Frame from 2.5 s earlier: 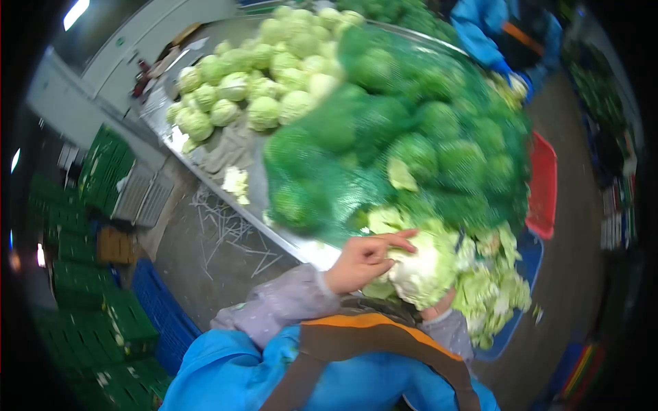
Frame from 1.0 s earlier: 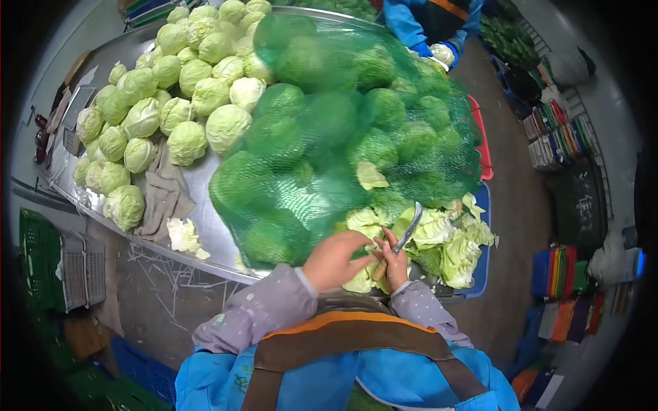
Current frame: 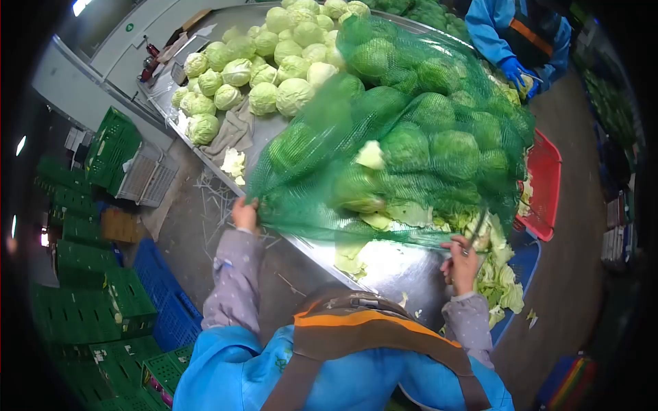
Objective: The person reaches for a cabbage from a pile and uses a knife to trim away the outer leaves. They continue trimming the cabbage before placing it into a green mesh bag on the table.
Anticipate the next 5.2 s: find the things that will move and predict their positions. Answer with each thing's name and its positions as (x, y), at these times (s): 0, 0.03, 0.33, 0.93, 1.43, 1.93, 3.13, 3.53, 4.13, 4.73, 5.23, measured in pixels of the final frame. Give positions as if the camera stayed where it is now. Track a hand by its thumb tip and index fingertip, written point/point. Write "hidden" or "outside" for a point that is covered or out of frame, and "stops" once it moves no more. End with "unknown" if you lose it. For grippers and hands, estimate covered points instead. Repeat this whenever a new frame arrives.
green cabbage: (359, 189) (371, 190) (404, 210) (412, 253) (405, 254) (401, 253) (420, 263) (416, 268) (412, 263) (398, 252) (408, 255)
knife with wooden handle: (472, 238) (466, 237) (446, 210) (451, 262) (424, 283) (421, 275) hidden (439, 246) (441, 249) (456, 265) (441, 264)
left hand: (255, 197)/(253, 193) (248, 198)/(243, 195) (379, 237)/(387, 226) (409, 280)/(403, 231) (410, 278)/(408, 230) (412, 275)/(408, 229) (428, 283)/(415, 232) (418, 288)/(413, 238) (421, 275)/(423, 229) (395, 252)/(370, 223) (410, 270)/(405, 230)
right hand: (454, 244)/(453, 238) (448, 243)/(447, 237) (424, 221)/(427, 219) (425, 275)/(432, 260) (424, 298)/(430, 289) (422, 289)/(428, 283) (436, 272)/(439, 263) (437, 260)/(441, 251) (433, 254)/(439, 248) (432, 269)/(443, 258) (425, 275)/(431, 263)

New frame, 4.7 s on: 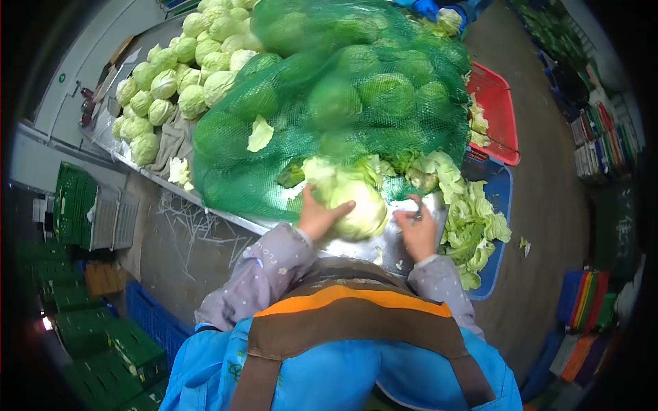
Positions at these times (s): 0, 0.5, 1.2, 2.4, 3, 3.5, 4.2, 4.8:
green cabbage: (357, 209) (368, 208) (394, 209) (377, 223) (384, 215) (387, 223) (391, 211) (355, 218)
knife with wooden handle: (419, 203) (403, 207) (415, 207) (424, 201) (390, 221) (399, 216) (410, 210) (420, 225)
left hand: (350, 207)/(317, 185) (372, 221)/(357, 183) (405, 229)/(380, 179) (329, 212)/(320, 211) (392, 241)/(370, 189) (391, 247)/(373, 190) (397, 239)/(370, 185) (342, 243)/(347, 188)
right hand: (395, 214)/(405, 200) (390, 222)/(393, 209) (411, 212)/(417, 200) (396, 227)/(402, 203) (398, 236)/(410, 217) (417, 219)/(424, 208) (411, 219)/(403, 221) (405, 232)/(412, 224)

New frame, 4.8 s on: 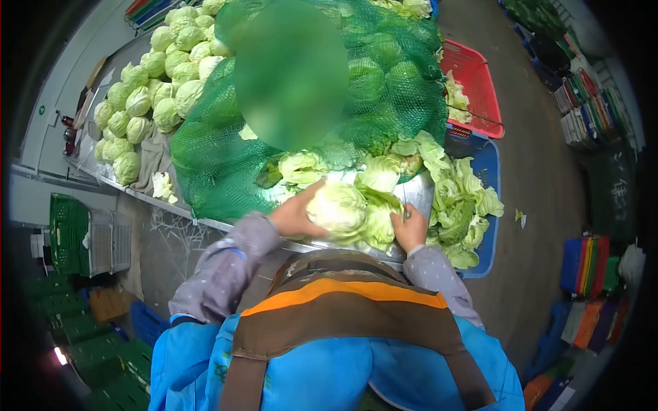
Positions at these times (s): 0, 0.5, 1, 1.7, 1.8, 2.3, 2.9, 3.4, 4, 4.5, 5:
green cabbage: (336, 210) (351, 211) (331, 198) (318, 192) (352, 217) (350, 225) (357, 206) (361, 204) (339, 203) (324, 198) (338, 201)
knife with wooden handle: (405, 209) (397, 193) (385, 173) (422, 171) (387, 165) (389, 203) (391, 187) (378, 190) (397, 192) (399, 197) (406, 185)
left hand: (325, 236)/(324, 180) (358, 238)/(350, 186) (339, 216)/(313, 169) (284, 180)/(334, 186) (311, 186)/(350, 203) (339, 224)/(337, 193) (364, 241)/(346, 182) (367, 228)/(344, 184) (332, 225)/(325, 176) (333, 208)/(303, 196) (348, 222)/(323, 180)
right hand: (391, 217)/(398, 209) (357, 213)/(376, 184) (380, 198)/(390, 176) (406, 203)/(400, 171) (393, 205)/(361, 189) (373, 209)/(358, 203) (386, 200)/(367, 202) (382, 203)/(386, 191) (389, 202)/(395, 196) (386, 217)/(397, 217) (400, 205)/(399, 215)

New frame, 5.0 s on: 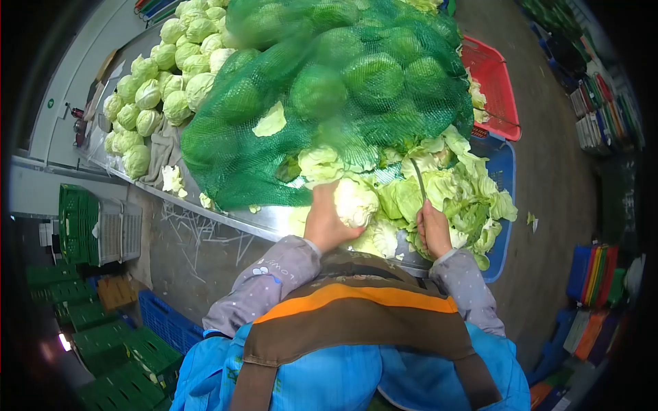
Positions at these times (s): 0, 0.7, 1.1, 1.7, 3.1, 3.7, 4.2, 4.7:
green cabbage: (352, 202) (318, 204) (314, 199) (319, 205) (122, 114) (115, 71) (115, 70) hidden
knife with wooden handle: (422, 188) (426, 166) (406, 182) (400, 155) (305, 147) (298, 164) hidden hidden
green mesh bag of cabbages: (317, 113) (317, 113) (317, 113) (317, 113) (317, 113) (317, 113) (317, 113) (329, 102)
left hand: (361, 224)/(336, 180) (333, 218)/(305, 184) (299, 210)/(320, 186) (280, 189)/(343, 190) (118, 116)/(131, 121) (112, 84)/(121, 80) (253, 195)/(267, 183) (285, 99)/(285, 103)
right hand: (414, 208)/(413, 219) (402, 182)/(407, 188) (356, 235)/(375, 177) (380, 198)/(388, 152) (283, 173)/(290, 176) (271, 187)/(282, 183) (314, 203)/(312, 182) (476, 197)/(483, 185)

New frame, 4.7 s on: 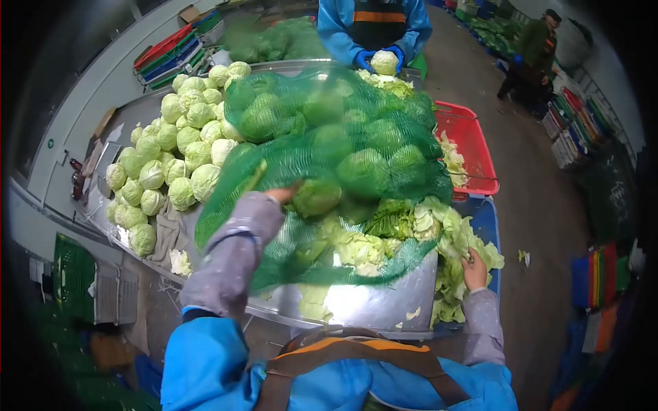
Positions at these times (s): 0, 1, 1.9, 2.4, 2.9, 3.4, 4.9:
green cabbage: (317, 196) (341, 283) (362, 294) (367, 295) (347, 304) (358, 292) (351, 300)
knife with wooden handle: hidden (379, 271) (368, 289) (378, 274) (380, 249) (383, 254) (396, 254)
green mesh bag of cabbages: (324, 195) (314, 213) stops
left hand: (284, 194)/(284, 196) (343, 306)/(323, 267) (373, 315)/(344, 275) (375, 317)/(350, 283) (354, 317)/(325, 289) (357, 292)/(338, 253) (356, 312)/(326, 290)
right hand: (461, 261)/(467, 249) (366, 301)/(370, 280) (378, 304)/(386, 282) (383, 292)/(390, 275) (377, 254)/(385, 239) (366, 284)/(369, 263) (375, 278)/(390, 251)

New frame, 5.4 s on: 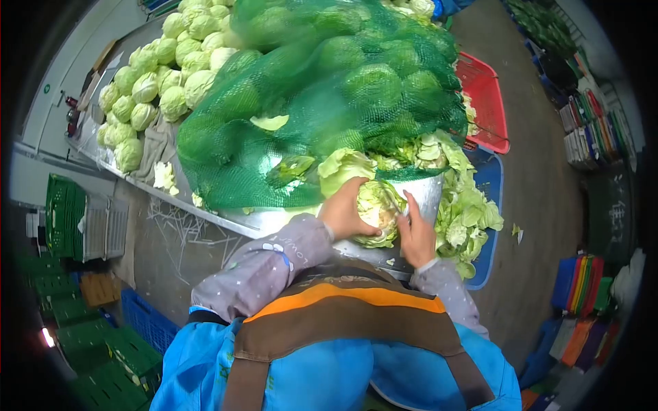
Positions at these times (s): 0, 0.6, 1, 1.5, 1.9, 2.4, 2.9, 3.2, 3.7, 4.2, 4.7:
green cabbage: (376, 213) (383, 202) (385, 209) (351, 224) (355, 218) (352, 219) (354, 218) (379, 201) (383, 196) (379, 197) (379, 200)
knife with wooden handle: (405, 209) (405, 183) (404, 189) (451, 195) (394, 207) (383, 201) (390, 195) (428, 212) (397, 205) (400, 199) (424, 193)
left hand: (378, 232)/(365, 178) (385, 221)/(370, 170) (386, 232)/(381, 174) (346, 250)/(334, 207) (341, 223)/(333, 195) (344, 231)/(348, 193) (341, 229)/(359, 178) (376, 225)/(377, 175) (376, 218)/(374, 172) (373, 221)/(373, 173) (372, 223)/(373, 175)
right hand: (398, 215)/(407, 191) (405, 202)/(409, 188) (403, 194)/(405, 180) (403, 213)/(419, 195) (362, 241)/(376, 207) (357, 242)/(373, 209) (364, 235)/(375, 201) (415, 210)/(431, 191) (391, 212)/(404, 195) (391, 205)/(395, 192) (414, 196)/(418, 191)

